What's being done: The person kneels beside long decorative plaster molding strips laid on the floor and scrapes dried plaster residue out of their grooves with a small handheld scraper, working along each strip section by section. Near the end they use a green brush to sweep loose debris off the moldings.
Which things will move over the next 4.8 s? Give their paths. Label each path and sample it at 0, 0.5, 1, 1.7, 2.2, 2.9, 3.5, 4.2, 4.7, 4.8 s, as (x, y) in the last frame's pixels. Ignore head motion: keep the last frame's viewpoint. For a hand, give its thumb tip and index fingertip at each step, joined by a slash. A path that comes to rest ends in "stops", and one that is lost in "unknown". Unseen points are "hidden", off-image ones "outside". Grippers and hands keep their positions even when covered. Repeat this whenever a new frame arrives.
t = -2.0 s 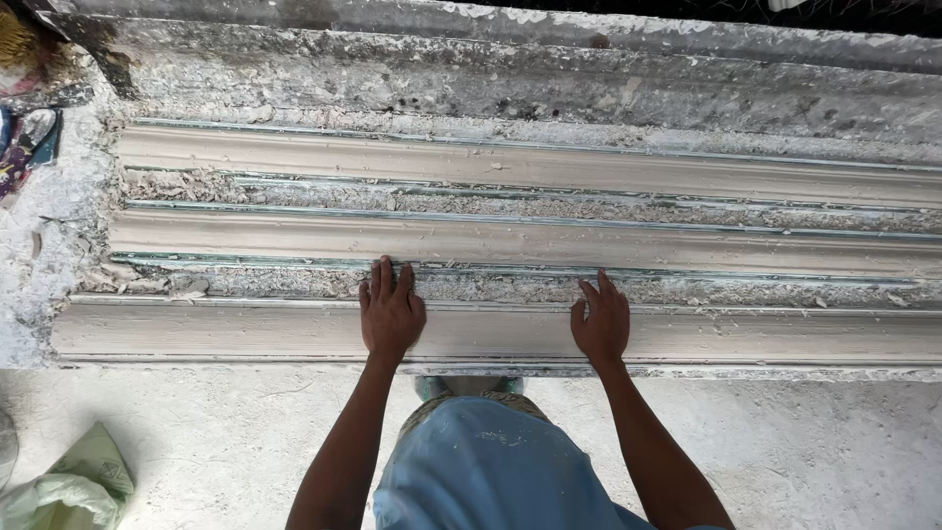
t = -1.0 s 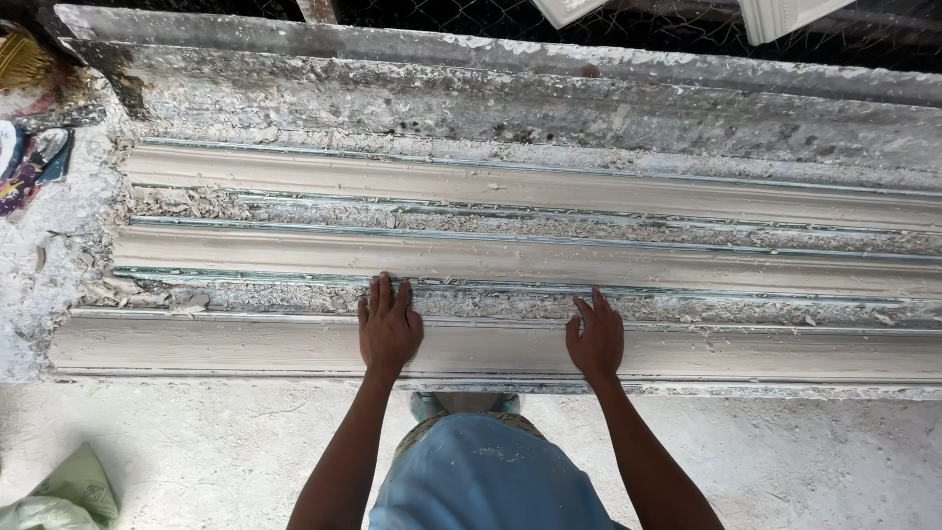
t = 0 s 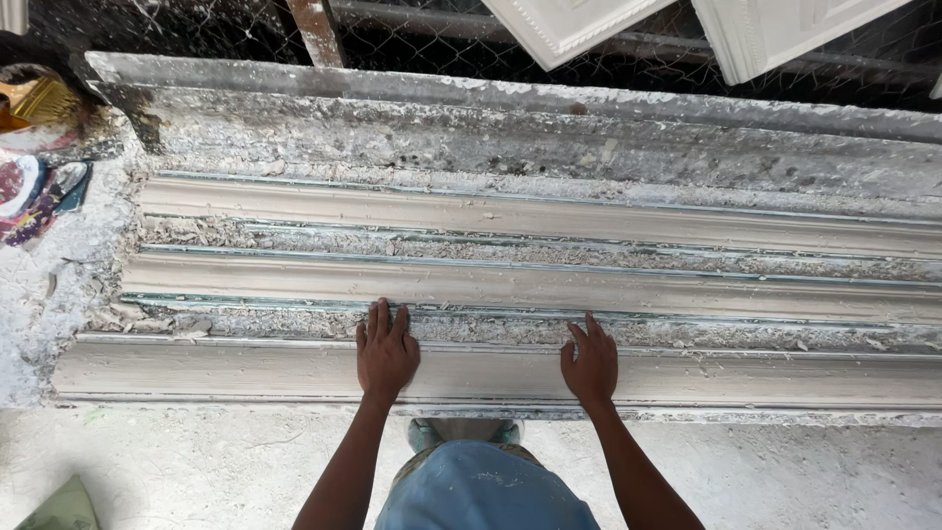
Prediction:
small metal scraper with purple handle: (56, 191) (56, 191) (56, 191) (56, 191) (81, 281) (257, 337) (229, 336) (230, 334) (230, 331) (292, 331)
left hand: (408, 331)/(404, 301) (412, 330)/(405, 301) (330, 351)/(316, 325) (92, 226)/(59, 205) (136, 319)/(114, 297) (277, 361)/(271, 349) (247, 358)/(241, 349) (226, 371)/(236, 353) (199, 332)/(236, 327) (272, 334)/(301, 328)
right hand: (567, 338)/(570, 321) (558, 340)/(562, 317) (437, 352)/(433, 329) (315, 358)/(308, 338) (234, 358)/(239, 335) (285, 345)/(276, 329) (252, 349)/(245, 332) (354, 398)/(360, 363) (456, 403)/(532, 396) (453, 401)/(531, 394)

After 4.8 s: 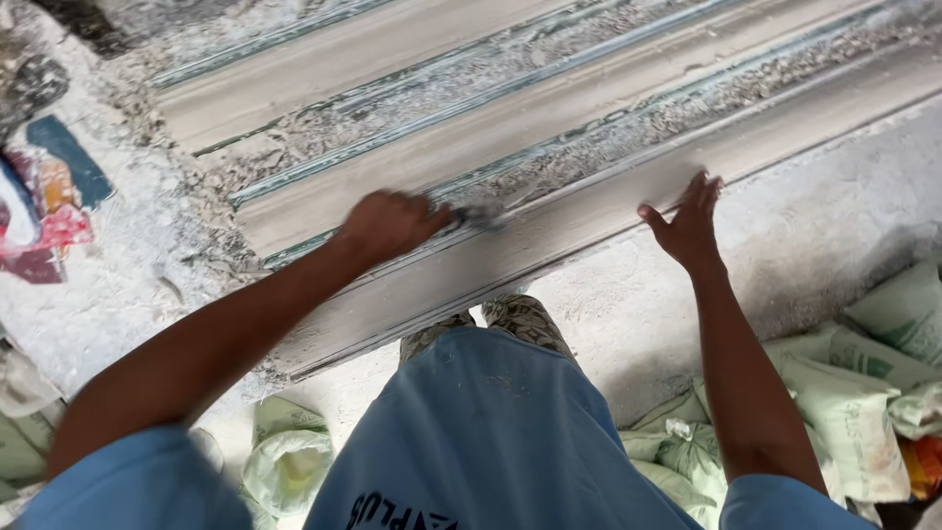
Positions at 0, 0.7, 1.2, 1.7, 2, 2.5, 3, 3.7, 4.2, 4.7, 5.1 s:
small metal scraper with purple handle: (462, 215) (642, 135) (643, 130) (723, 102) (736, 94) (758, 81) outside outside outside outside outside
left hand: (423, 225)/(447, 206) (596, 143)/(606, 130) (598, 147)/(601, 125) (662, 116)/(670, 102) (682, 111)/(698, 97) (695, 90)/(709, 80) (903, 6)/outside outside outside outside outside
right hand: (636, 208)/(708, 166) (605, 214)/(672, 178) (757, 149)/(815, 111) (756, 156)/(820, 117) (756, 155)/(823, 115) (755, 155)/(806, 122) (872, 132)/(892, 100) (933, 82)/outside outside outside outside

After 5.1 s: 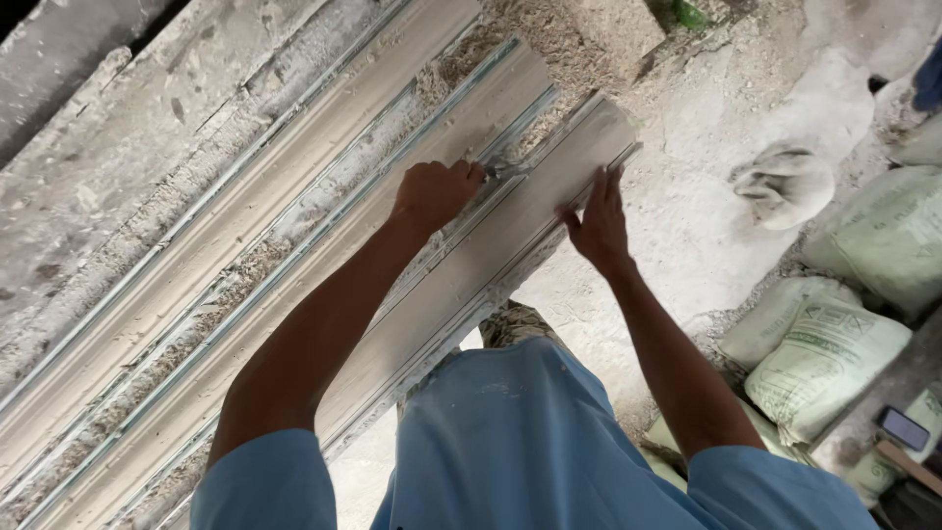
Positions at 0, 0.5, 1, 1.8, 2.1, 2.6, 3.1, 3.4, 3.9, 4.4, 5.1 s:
small metal scraper with purple handle: (493, 172) (565, 108) (462, 287) (466, 325) (463, 321) (457, 320) (477, 299) (546, 233) (586, 199) (609, 181) (579, 240)
left hand: (463, 183)/(477, 162) (537, 122)/(542, 100) (462, 317)/(454, 295) (466, 359)/(469, 338) (469, 349)/(472, 332) (457, 352)/(460, 335) (481, 325)/(481, 310) (548, 266)/(548, 250) (581, 231)/(583, 218) (606, 218)/(609, 202) (596, 273)/(571, 250)
right hand: (553, 203)/(609, 155) (547, 214)/(595, 170) (560, 211)/(605, 168) (553, 226)/(569, 195) (540, 233)/(554, 196) (549, 255)/(542, 252) (594, 190)/(569, 213) (624, 151)/(598, 169) (626, 145)/(590, 169) (645, 111)/(613, 124) (614, 82)/(577, 118)

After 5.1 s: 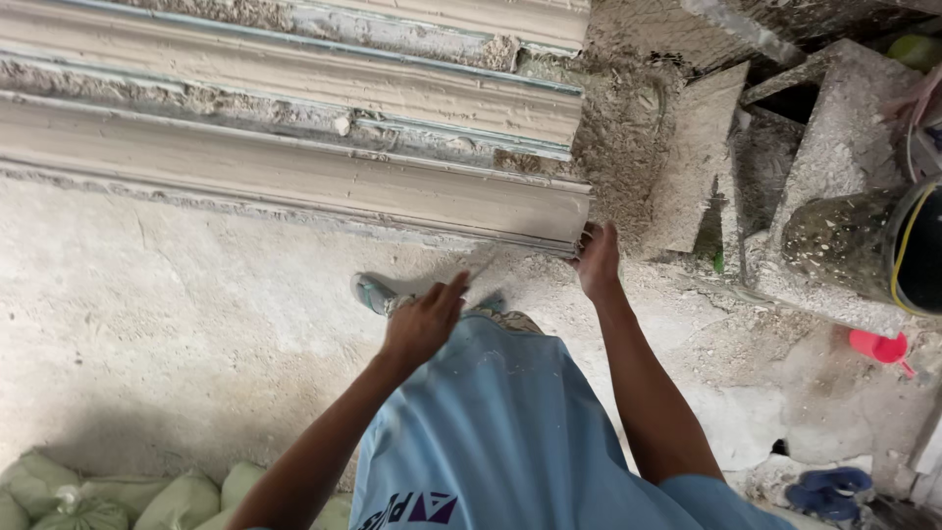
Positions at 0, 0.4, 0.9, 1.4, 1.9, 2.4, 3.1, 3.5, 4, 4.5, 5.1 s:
small metal scraper with purple handle: (474, 271) (397, 274) (349, 233) (314, 223) (297, 218) (249, 206) (183, 196) (145, 190) (133, 192) (109, 187) (68, 172)
left hand: (459, 304)/(462, 271) (397, 309)/(380, 282) (387, 256)/(345, 240) (352, 238)/(310, 226) (325, 229)/(279, 215) (282, 221)/(252, 211) (221, 221)/(192, 209) (183, 209)/(154, 202) (171, 205)/(143, 204) (140, 198)/(111, 200) (94, 189)/(76, 183)
right hand: (611, 207)/(570, 207) (603, 186)/(576, 178) (577, 169)/(597, 143) (437, 221)/(441, 175) (411, 217)/(404, 169) (289, 205)/(271, 156) (312, 204)/(298, 159) (254, 185)/(234, 150) (194, 174)/(171, 147) (199, 176)/(176, 149) (121, 150)/(96, 127)

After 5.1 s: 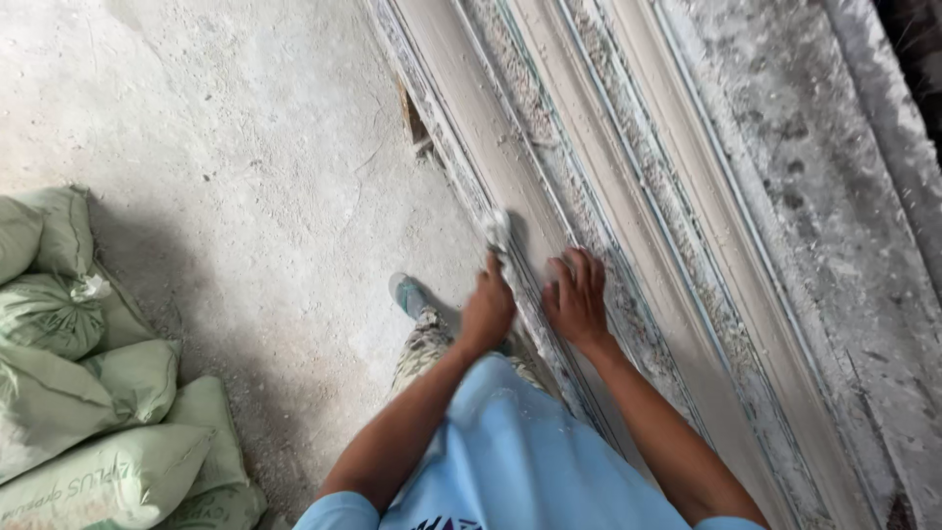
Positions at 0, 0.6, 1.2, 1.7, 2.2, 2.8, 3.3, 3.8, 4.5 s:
small metal scraper with purple handle: (496, 243) (433, 127) (449, 155) (452, 159) (437, 130) (403, 65) (382, 19) outside outside
left hand: (501, 276)/(487, 248) (448, 155)/(435, 138) (461, 196)/(447, 175) (460, 186)/(450, 162) (449, 160)/(436, 139) (407, 100)/(402, 89) (387, 52)/(379, 33) (368, 0)/outside outside
right hand: (549, 282)/(556, 257) (510, 225)/(514, 195) (511, 231)/(516, 201) (512, 231)/(516, 201) (515, 234)/(518, 206) (451, 84)/(452, 49) (409, 25)/outside outside outside

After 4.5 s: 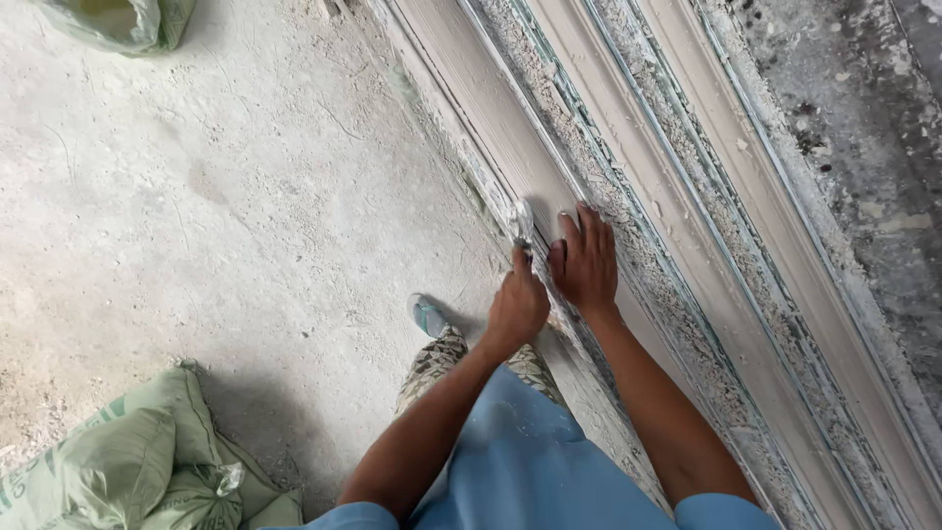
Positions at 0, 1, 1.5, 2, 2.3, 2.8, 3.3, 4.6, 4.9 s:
small metal scraper with purple handle: (521, 234) (494, 193) (479, 173) (471, 155) (456, 135) (443, 106) (460, 129) (433, 108) (414, 70)
left hand: (529, 273)/(508, 244) (500, 218)/(477, 186) (497, 219)/(476, 191) (475, 176)/(456, 157) (473, 169)/(454, 149) (466, 146)/(456, 140) (474, 158)/(447, 135) (458, 147)/(437, 130) (439, 128)/(423, 113)
right hand: (559, 243)/(566, 215) (558, 243)/(564, 214) (559, 245)/(567, 215) (560, 246)/(568, 217) (561, 244)/(569, 216) (561, 243)/(569, 215) (554, 228)/(563, 206) (486, 126)/(492, 94) (487, 128)/(494, 95)

